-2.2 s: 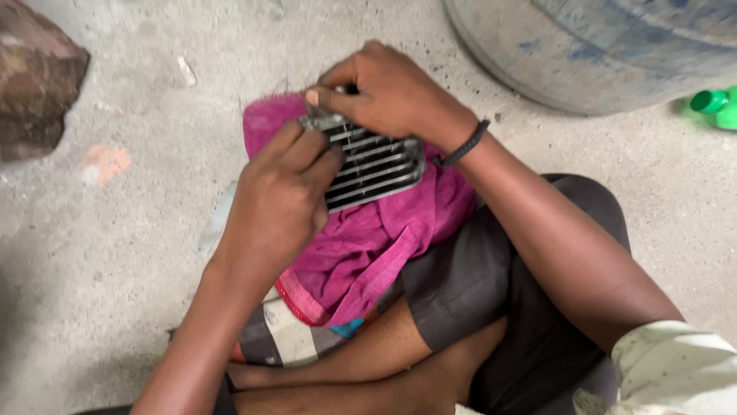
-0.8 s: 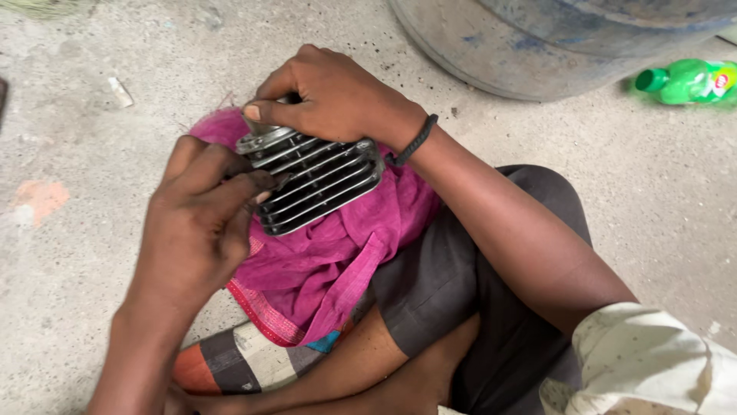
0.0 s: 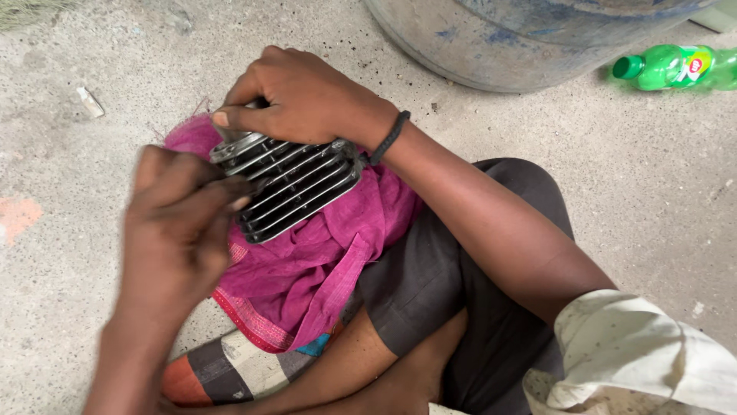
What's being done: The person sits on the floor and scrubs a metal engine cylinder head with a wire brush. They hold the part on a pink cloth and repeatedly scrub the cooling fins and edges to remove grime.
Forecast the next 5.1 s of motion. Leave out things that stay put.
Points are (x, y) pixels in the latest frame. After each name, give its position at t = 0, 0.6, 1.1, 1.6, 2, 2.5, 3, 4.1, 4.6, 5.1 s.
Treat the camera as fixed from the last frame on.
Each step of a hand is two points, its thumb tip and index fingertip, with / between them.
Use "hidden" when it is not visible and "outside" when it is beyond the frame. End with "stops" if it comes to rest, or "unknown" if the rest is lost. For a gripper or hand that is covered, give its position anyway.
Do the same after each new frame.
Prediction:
small dark wire brush: (252, 189) (265, 182) (261, 181) (252, 188) (245, 194) hidden hidden (275, 211) (263, 222) hidden
left hand: (221, 209)/(249, 184) (241, 202)/(261, 177) (234, 217)/(245, 183) (228, 235)/(246, 186) (216, 238)/(242, 187) (250, 244)/(263, 199) (281, 231)/(283, 213) (270, 248)/(271, 216) (257, 262)/(261, 222) (259, 265)/(273, 215)
right hand: (214, 120)/(225, 117) (215, 123)/(224, 115) (245, 121)/(264, 128) (239, 119)/(260, 126) (244, 123)/(265, 128) (249, 134)/(275, 136) (256, 136)/(284, 136) (257, 156)/(287, 147) (263, 158)/(302, 140) (253, 158)/(301, 142)

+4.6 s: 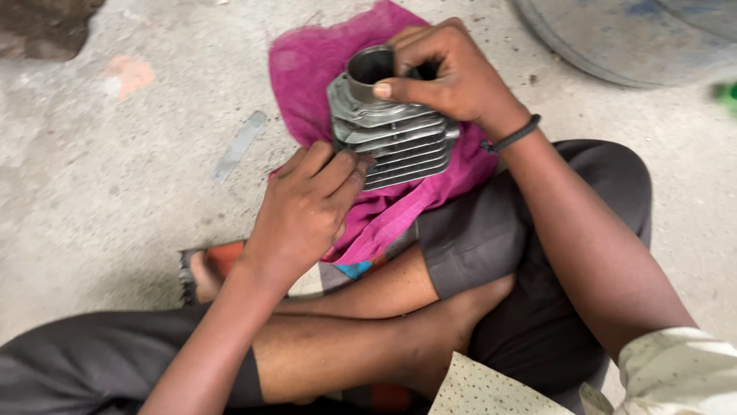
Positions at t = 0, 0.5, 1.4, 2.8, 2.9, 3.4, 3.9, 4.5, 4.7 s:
small dark wire brush: (368, 160) hidden hidden hidden hidden (350, 163) (372, 152) (368, 151) (366, 150)
left hand: (351, 198)/(367, 159) (351, 201)/(380, 156) (361, 201)/(384, 167) (319, 217)/(335, 197) (297, 208)/(310, 191) (325, 182)/(339, 164) (348, 192)/(361, 153) (372, 191)/(377, 162) (314, 208)/(321, 180)
right hand: (380, 95)/(421, 86) (372, 92)/(420, 87) (377, 77)/(406, 75) (378, 93)/(420, 91) (386, 72)/(411, 75) (382, 78)/(419, 83) (377, 82)/(415, 87) (372, 96)/(420, 86) (374, 87)/(417, 83)

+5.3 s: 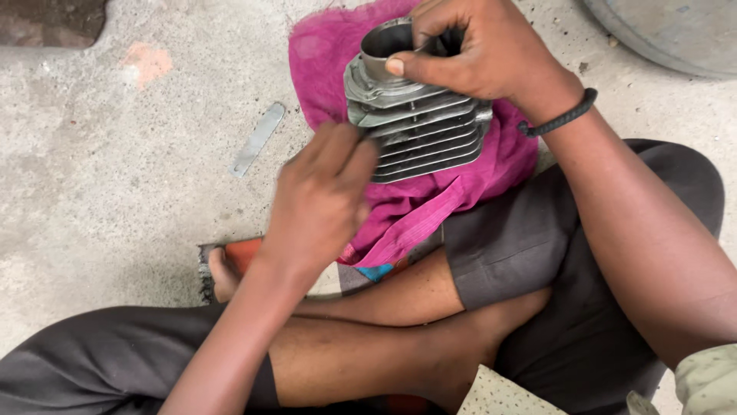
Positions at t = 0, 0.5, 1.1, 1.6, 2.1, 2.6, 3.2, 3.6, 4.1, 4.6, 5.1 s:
finned metal engine cylinder: (415, 104) (418, 102) (418, 96) (414, 96) (410, 95) (402, 100) (388, 106) (390, 101) (391, 103) (386, 106) (386, 107)
small dark wire brush: (380, 136) (400, 132) (388, 130) (344, 133) (337, 131) (355, 119) (336, 132) (333, 125) (328, 117) (307, 135) (346, 133)
left hand: (354, 193)/(365, 157) (374, 170)/(394, 135) (365, 150)/(371, 132) (344, 148)/(342, 133) (318, 167)/(335, 131) (326, 159)/(348, 119) (317, 158)/(332, 133) (318, 165)/(334, 126) (315, 171)/(331, 120) (292, 156)/(296, 126) (316, 168)/(327, 132)
right hand: (392, 70)/(441, 63) (397, 58)/(436, 56) (395, 40)/(418, 27) (387, 44)/(415, 43) (378, 37)/(399, 26) (355, 41)/(380, 16) (335, 48)/(358, 9) (339, 47)/(360, 15) (339, 51)/(361, 23) (336, 53)/(362, 35) (331, 59)/(353, 30)

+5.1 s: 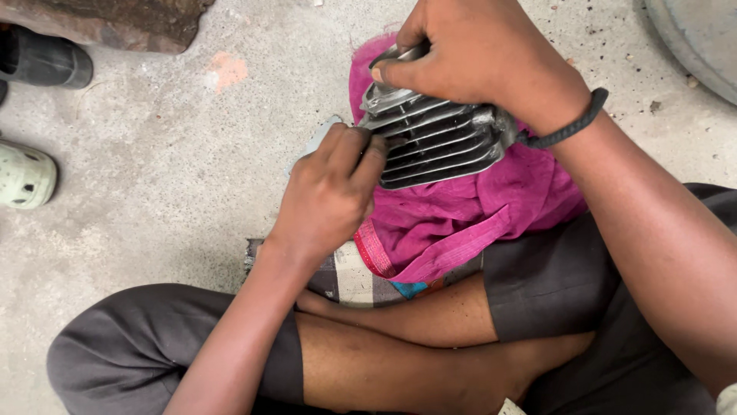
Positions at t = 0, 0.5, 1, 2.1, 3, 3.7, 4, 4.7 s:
finned metal engine cylinder: (432, 122) (431, 121) (436, 123) (427, 116) (405, 137) (405, 132) (418, 125) (412, 131)
small dark wire brush: (390, 143) hidden hidden (334, 150) hidden (343, 155) (306, 147) (356, 146)
left hand: (360, 173)/(372, 140) (356, 180)/(363, 142) (364, 180)/(368, 146) (319, 178)/(322, 159) (348, 185)/(340, 163) (332, 182)/(329, 164) (306, 168)/(306, 161) (344, 175)/(341, 151)
right hand: (384, 76)/(407, 51) (387, 72)/(408, 43) (387, 72)/(414, 48) (385, 69)/(422, 60) (359, 87)/(386, 71) (369, 82)/(395, 65) (382, 74)/(412, 54) (373, 85)/(392, 60)

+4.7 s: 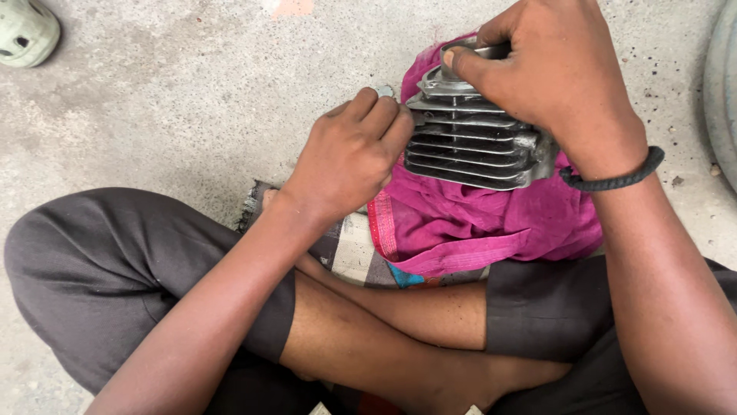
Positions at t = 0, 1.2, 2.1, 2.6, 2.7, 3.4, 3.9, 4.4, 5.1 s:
finned metal engine cylinder: (474, 122) (478, 124) (481, 126) (485, 121) (484, 123) (476, 128) (486, 127) stops
small dark wire brush: (416, 118) (415, 124) (394, 119) (383, 116) (404, 128) (416, 130) (416, 127) (415, 124) (440, 123)
left hand: (391, 143)/(399, 117) (384, 153)/(396, 131) (401, 156)/(414, 135) (359, 136)/(362, 132) (365, 143)/(376, 135) (398, 154)/(403, 135) (417, 149)/(417, 137) (395, 151)/(401, 134) (416, 147)/(424, 122)
right hand: (458, 61)/(483, 43) (454, 65)/(484, 50) (451, 73)/(484, 51) (467, 58)/(494, 46) (460, 60)/(488, 44) (456, 67)/(486, 50) (459, 63)/(484, 46) (464, 65)/(496, 48) (466, 66)/(498, 54)

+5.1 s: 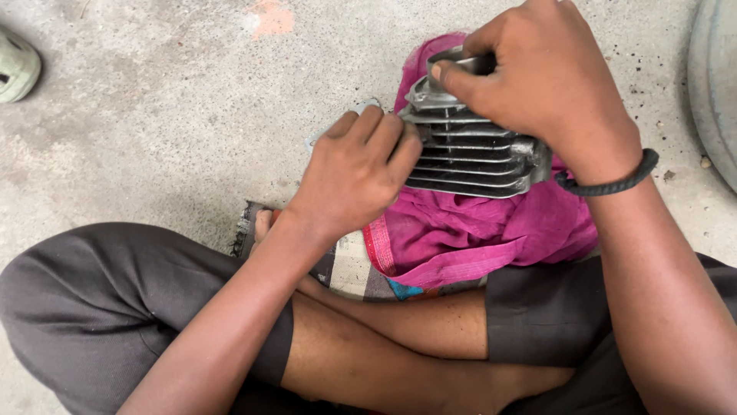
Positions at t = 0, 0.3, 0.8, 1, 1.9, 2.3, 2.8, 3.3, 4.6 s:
small dark wire brush: (420, 134) (406, 135) (395, 136) (394, 136) (391, 136) (390, 129) (393, 132) (395, 136) (413, 161)
left hand: (399, 158)/(405, 133) (384, 160)/(387, 142) (378, 167)/(383, 156) (390, 171)/(397, 158) (359, 157)/(368, 148) (368, 162)/(376, 152) (383, 172)/(383, 162) (374, 178)/(383, 162) (387, 190)/(386, 178)
right hand: (442, 75)/(473, 61) (423, 79)/(459, 70) (420, 90)/(450, 73) (416, 85)/(447, 67) (438, 78)/(471, 58) (424, 85)/(455, 71) (424, 88)/(452, 66) (421, 93)/(449, 69) (437, 90)/(471, 72)

